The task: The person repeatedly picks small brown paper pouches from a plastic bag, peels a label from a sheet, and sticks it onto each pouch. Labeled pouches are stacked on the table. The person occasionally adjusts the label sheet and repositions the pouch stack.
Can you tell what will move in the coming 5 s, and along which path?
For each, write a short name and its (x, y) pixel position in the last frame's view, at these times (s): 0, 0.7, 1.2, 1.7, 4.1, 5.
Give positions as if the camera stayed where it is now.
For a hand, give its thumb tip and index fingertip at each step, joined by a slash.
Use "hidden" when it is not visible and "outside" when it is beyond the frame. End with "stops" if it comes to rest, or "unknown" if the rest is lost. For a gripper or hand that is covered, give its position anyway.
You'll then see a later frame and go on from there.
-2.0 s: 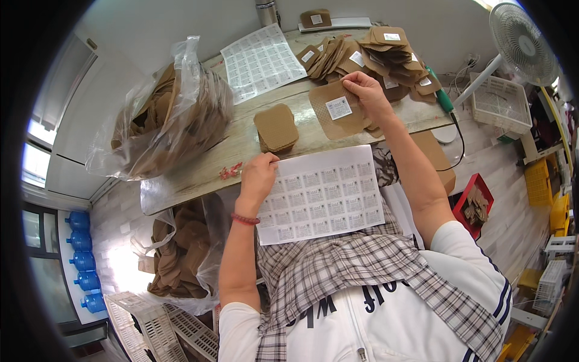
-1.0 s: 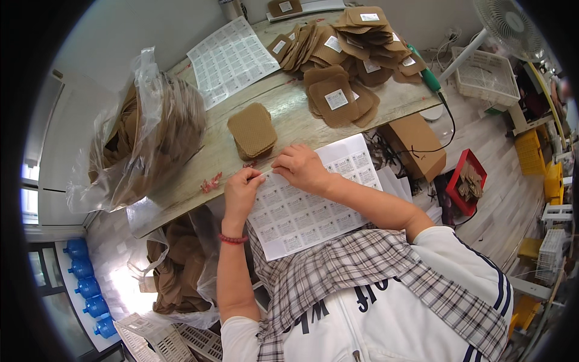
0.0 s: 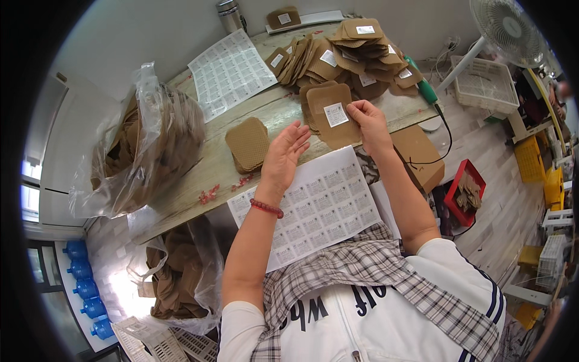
brown pouch: (334, 116) (318, 143) (307, 145) (308, 145) (306, 143) (333, 110)
small white label: (336, 114) (321, 142) (316, 142) (312, 142) (308, 141) (333, 110)
left hand: (291, 127)/(300, 123) (301, 126)/(313, 120) (286, 120)/(299, 122) (288, 119)/(302, 122) (305, 145)/(306, 123) (230, 185)/(229, 179)
right hand: (349, 105)/(347, 107) (328, 131)/(330, 128) (325, 130)/(326, 131) (320, 130)/(323, 130) (323, 130)/(337, 104) (347, 88)/(357, 77)

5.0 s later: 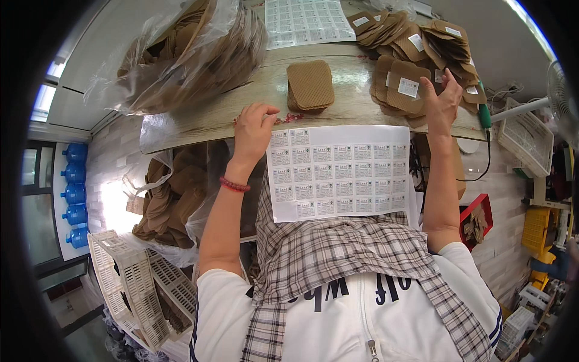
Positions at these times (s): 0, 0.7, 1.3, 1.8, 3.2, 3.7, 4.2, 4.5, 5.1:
brown pouch: (310, 83) (310, 83) (310, 83) (310, 83) (310, 83) (312, 86) (369, 66) (389, 77) (389, 77)
small white label: (299, 137) (302, 140) (326, 128) (318, 81) (316, 89) (316, 89) (370, 65) (389, 77) (389, 77)
left hand: (275, 117)/(276, 111) (291, 136)/(291, 135) (282, 131)/(283, 133) (309, 113)/(307, 97) (320, 121)/(310, 88) (321, 121)/(311, 90) (279, 132)/(279, 118) (273, 138)/(274, 128) (272, 141)/(275, 137)
right hand: (425, 76)/(437, 71) (316, 137)/(313, 134) (336, 114)/(338, 112) (321, 71)/(323, 73) (321, 78)/(325, 77) (324, 69)/(326, 63) (394, 47)/(395, 44) (338, 98)/(336, 87) (286, 142)/(283, 141)

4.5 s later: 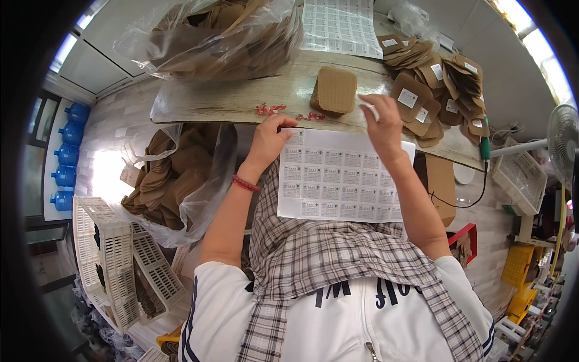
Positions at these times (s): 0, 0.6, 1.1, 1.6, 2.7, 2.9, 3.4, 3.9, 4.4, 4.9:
brown pouch: (337, 90) (337, 90) (337, 90) (337, 90) (337, 90) (337, 90) (337, 90) (336, 90) (370, 77) (407, 87)
small white label: (295, 137) (290, 138) (299, 138) (348, 98) (338, 94) (340, 92) (335, 94) (338, 92) (371, 77) (407, 86)
left hand: (290, 133)/(293, 124) (289, 135)/(293, 132) (298, 135)/(296, 135) (301, 118)/(303, 115) (328, 120)/(333, 102) (334, 121)/(338, 92) (334, 125)/(336, 99) (334, 124)/(336, 99) (326, 114)/(328, 94) (292, 139)/(291, 125)
right hand: (362, 108)/(362, 98) (305, 139)/(303, 137) (303, 147)/(301, 144) (361, 92)/(358, 94) (346, 88)/(348, 88) (347, 88)/(348, 87) (347, 90)/(350, 82) (351, 84)/(353, 82) (388, 70)/(391, 63) (353, 131)/(357, 117)

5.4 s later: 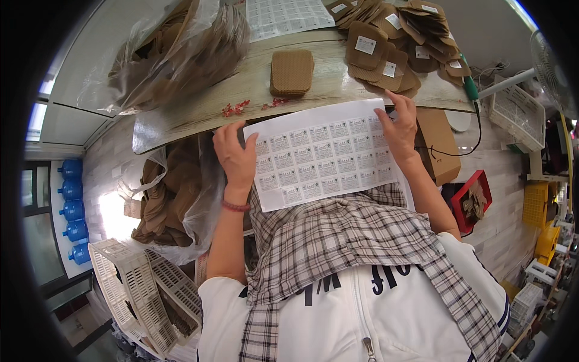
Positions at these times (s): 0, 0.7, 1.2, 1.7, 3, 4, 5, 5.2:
white label sheet: (324, 155) (316, 153) (307, 161) (294, 168) (279, 168) (259, 145) stops
small white label: hidden hidden hidden hidden (328, 132) (302, 73) (296, 73) (296, 73)
left hand: (255, 137)/(243, 123) (248, 147)/(243, 135) (235, 154)/(235, 147) (253, 137)/(254, 129) (304, 126)/(303, 127) (296, 105)/(294, 107) (292, 101)/(290, 102) (292, 102)/(290, 102)
right hand: (381, 110)/(389, 92) (376, 121)/(374, 105) (365, 120)/(365, 112) (331, 125)/(335, 123) (340, 134)/(339, 131) (307, 63)/(308, 64) stops

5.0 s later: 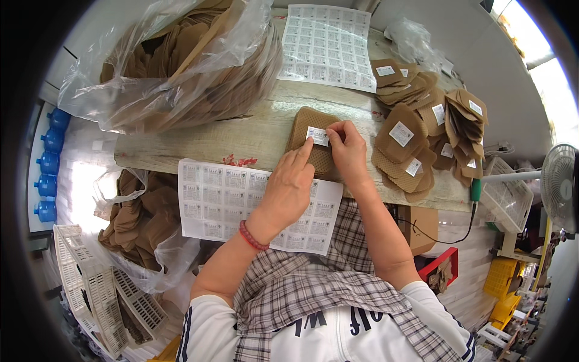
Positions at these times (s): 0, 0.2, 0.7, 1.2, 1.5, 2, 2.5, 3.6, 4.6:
white label sheet: (258, 205) (258, 205) (258, 205) (258, 205) (258, 205) (284, 229) (282, 232) (274, 220) (274, 220)
brown pouch: (315, 138) (315, 138) (315, 138) (312, 139) (347, 133) (401, 141) stops
small white label: (318, 137) (317, 137) (314, 138) (314, 137) (349, 132) (403, 144) stops
small white label: hidden hidden hidden hidden hidden hidden (326, 202) (317, 139) (310, 143)
left hand: (306, 177)/(304, 178) (306, 177)/(304, 176) (305, 177)/(305, 174) (304, 178)/(301, 177) (299, 177)/(296, 177) (328, 194)/(323, 192) (304, 199)/(304, 194) (303, 184)/(305, 183) (301, 183)/(303, 182)
right hand: (330, 131)/(331, 130) (329, 131)/(332, 131) (330, 132)/(342, 113) (336, 123)/(336, 120) (377, 119)/(380, 116) (342, 198)/(344, 193) (338, 209)/(336, 208) (327, 133)/(328, 134) (329, 136)/(332, 127)

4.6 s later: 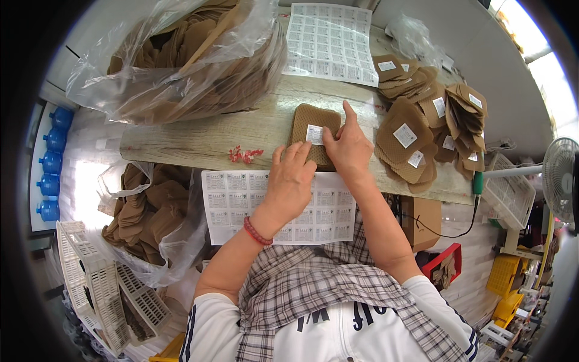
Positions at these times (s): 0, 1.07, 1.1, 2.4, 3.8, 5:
left hand: (306, 173)/(308, 172) (307, 150)/(305, 139) (308, 145)/(307, 131) (305, 153)/(299, 121) (302, 151)/(318, 141) (303, 149)/(304, 112)
right hand: (333, 128)/(336, 120) (323, 132)/(327, 128) (323, 132)/(327, 128) (326, 123)/(328, 126) (335, 119)/(338, 112) (321, 130)/(324, 128)

